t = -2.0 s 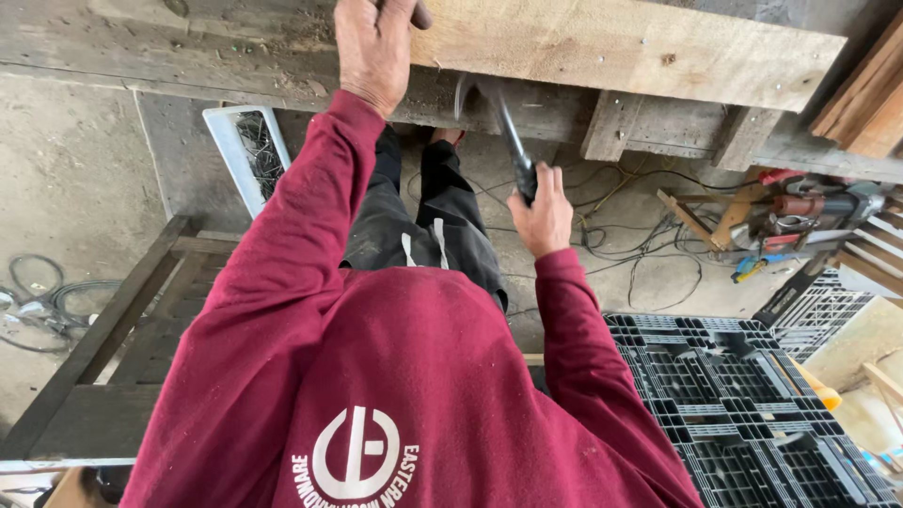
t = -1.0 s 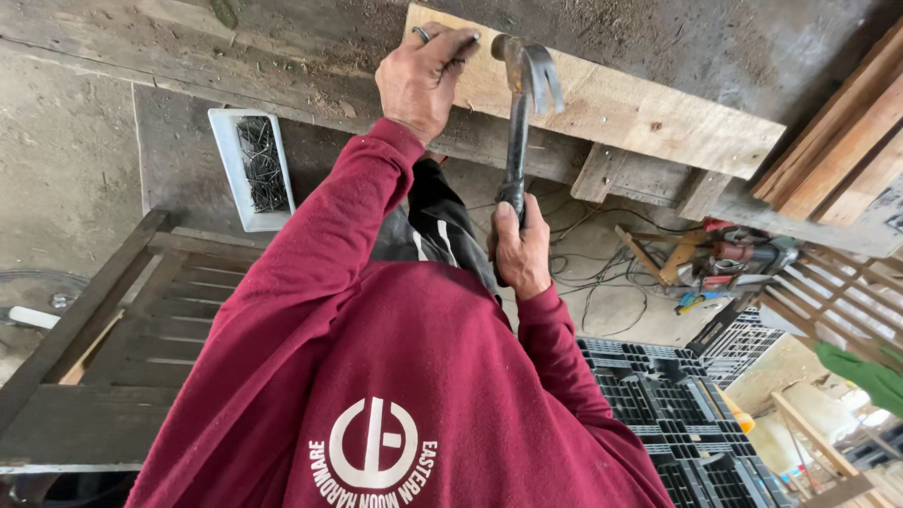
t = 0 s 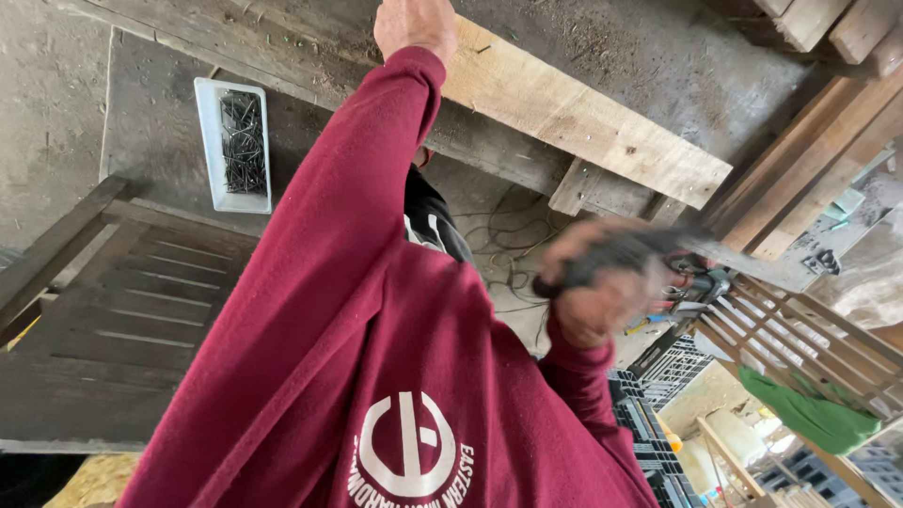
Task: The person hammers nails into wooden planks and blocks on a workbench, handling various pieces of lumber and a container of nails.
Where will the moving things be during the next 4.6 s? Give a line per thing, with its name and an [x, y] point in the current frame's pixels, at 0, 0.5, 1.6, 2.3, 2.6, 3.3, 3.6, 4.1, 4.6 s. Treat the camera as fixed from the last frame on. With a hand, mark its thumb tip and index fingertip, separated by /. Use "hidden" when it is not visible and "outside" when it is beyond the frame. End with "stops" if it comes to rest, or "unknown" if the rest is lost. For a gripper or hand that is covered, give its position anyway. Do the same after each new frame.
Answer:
claw hammer with black handle: [635, 251] [755, 255] [528, 181] [520, 180] [495, 175] [624, 150] [511, 140] [507, 142] [498, 146]
pale wooden plank with blocks attached: [557, 110] [558, 118] [555, 69] [571, 103] [584, 117] [578, 118] [582, 126] [592, 125] [592, 125]
left hand: outside/[423, 5] outside/[415, 0] [440, 69]/[420, 67] [413, 9]/[421, 16] [445, 9]/[437, 9] [422, 2]/outside outside outside [471, 57]/[471, 49]
right hand: [632, 299]/[621, 244] [691, 294]/[707, 232] [484, 215]/[472, 234] [488, 220]/[480, 227] [473, 221]/[477, 225] [593, 184]/[583, 185] [507, 187]/[517, 194] [488, 209]/[487, 217] [476, 206]/[473, 216]

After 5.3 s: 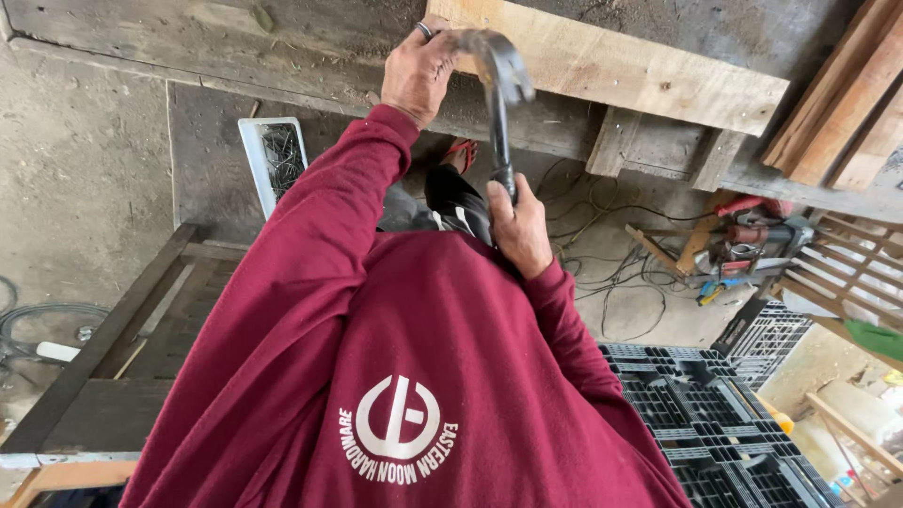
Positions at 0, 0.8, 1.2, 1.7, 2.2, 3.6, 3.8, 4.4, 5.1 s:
claw hammer with black handle: [499, 130] [741, 333] [765, 274] [764, 283] [491, 128] [527, 94] stops
pale wooden plank with blocks attached: [600, 63] [582, 60] [584, 61] [585, 65] [606, 71] outside outside outside outside
left hand: [462, 50]/[465, 38] outside outside outside/[446, 0] outside outside outside outside outside
right hand: [497, 184]/[499, 195] [604, 296]/[595, 221] [658, 268]/[624, 207] [662, 268]/[637, 200] [484, 171]/[493, 184] [709, 99]/outside outside outside outside

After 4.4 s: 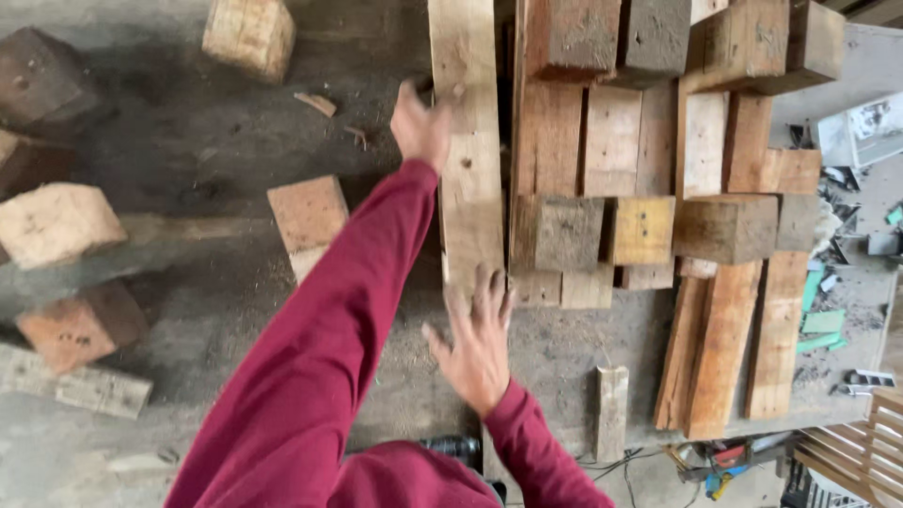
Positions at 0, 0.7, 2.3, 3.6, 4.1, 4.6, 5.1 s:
claw hammer with black handle: [435, 447] [435, 447] [435, 447] [435, 447] [239, 478] outside outside
pale wooden plank with blocks attached: [468, 134] [451, 133] [446, 280] hidden hidden hidden hidden
pinkish wooden block: [308, 212] [308, 212] [267, 286] [271, 391] [271, 391] [266, 389] [279, 381]
pale cream wooden block: [306, 262] [306, 262] [323, 307] [330, 394] stops
dark brown wooden block: hidden hidden [345, 358] [385, 379] stops
left hand: [460, 75]/[415, 72] [434, 143]/[430, 171] [233, 279]/[214, 278] [216, 414]/[223, 423] [210, 472]/[221, 481] [256, 442]/[219, 369] [267, 433]/[241, 365]
right hand: [425, 323]/[456, 274] [427, 301]/[413, 298] [377, 356]/[410, 321] [415, 404]/[449, 386] [277, 492]/[282, 458] [307, 459]/[300, 437] [370, 410]/[354, 364]

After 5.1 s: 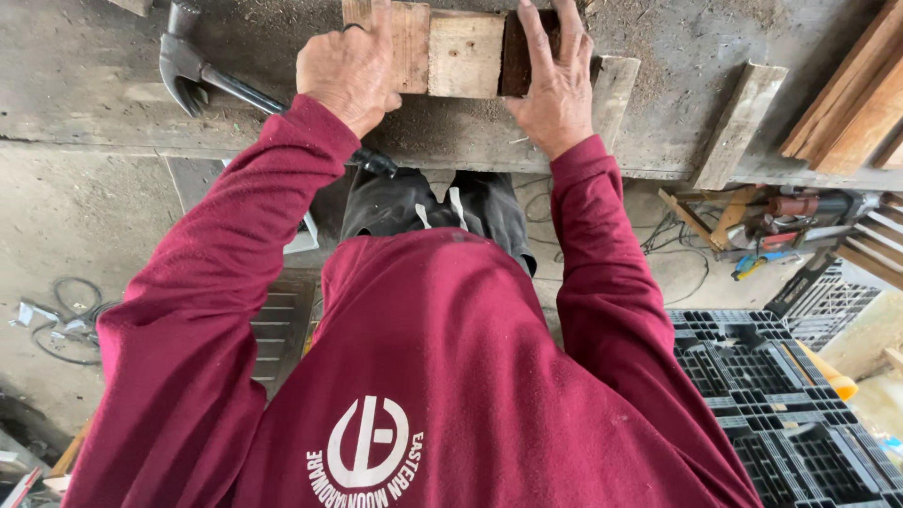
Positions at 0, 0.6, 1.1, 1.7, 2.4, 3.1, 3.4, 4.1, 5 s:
pinkish wooden block: [392, 47] [380, 80] [606, 136] [589, 112] [611, 133] stops
pale cream wooden block: [464, 55] [464, 55] [464, 55] [464, 55] [447, 75] [431, 110] [456, 132] stops
dark brown wooden block: [531, 54] [519, 57] [713, 155] [721, 138] [735, 164] stops
orange-brown wooden plank: [895, 152] [895, 152] [895, 152] [895, 152] [895, 152] [895, 152] [895, 152] [895, 152] outside
left hand: [396, 102]/outside [398, 133]/[349, 56] [597, 183]/[605, 95] [576, 152]/[603, 71] [406, 141]/[367, 137] [408, 132]/[401, 119] [636, 147]/[638, 140] outside outside
right hand: [508, 96]/[529, 12] [512, 95]/[539, 19] [682, 184]/[754, 123] [692, 172]/[765, 112] [450, 119]/[458, 31] [432, 158]/[430, 80] [630, 174]/[663, 131] [898, 177]/outside [876, 228]/outside

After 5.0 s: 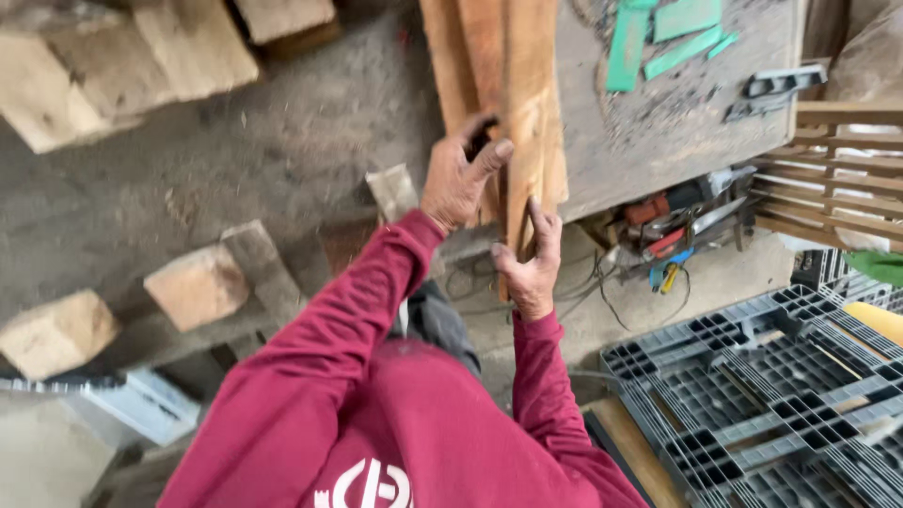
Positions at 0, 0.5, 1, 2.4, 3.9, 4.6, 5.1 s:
dark brown wooden block: [350, 246] [350, 246] [350, 246] hidden [404, 229] [399, 217] [395, 213]
orange-brown wooden plank: [529, 106] [188, 166] [54, 300] [189, 263] [195, 251] [225, 261] [234, 260]
left hand: [511, 137]/[505, 118] [217, 235]/[250, 236] [39, 324]/[78, 291] [148, 301]/[160, 316] [353, 273]/[308, 226] [366, 263]/[340, 193] [361, 264]/[338, 197]
right hand: [495, 248]/[532, 195] [360, 290]/[331, 230] [131, 430]/[141, 398] [326, 294]/[279, 253] [384, 249]/[417, 222] [382, 253]/[386, 190] [378, 244]/[384, 187]

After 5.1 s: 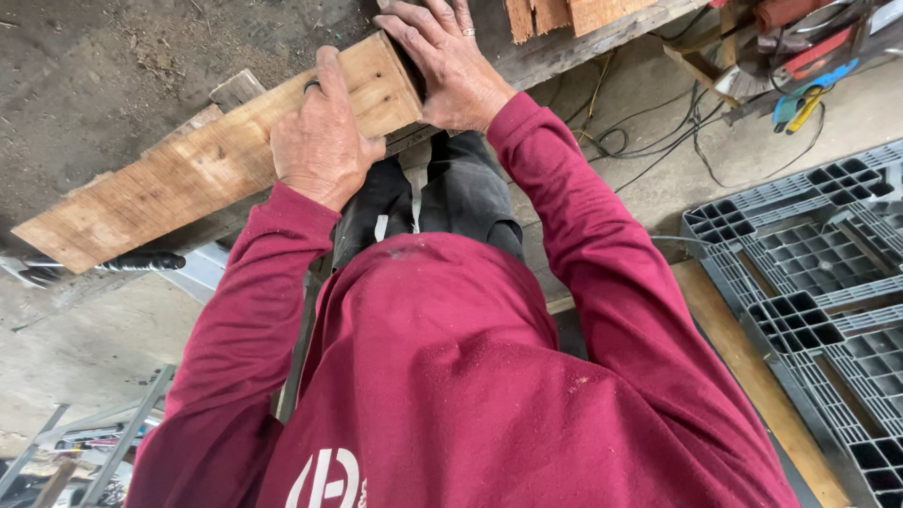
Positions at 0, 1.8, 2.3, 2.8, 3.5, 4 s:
dark brown wooden block: [411, 63] hidden [441, 54] [437, 53] [432, 53] [430, 45]
orange-brown wooden plank: [223, 158] [226, 151] [213, 175] [201, 174] [243, 158] [267, 147]
left hand: [379, 141]/[318, 43] [374, 135]/[313, 27] [384, 144]/[325, 58] [381, 126]/[326, 69] [423, 137]/[387, 32] [439, 116]/[425, 86]

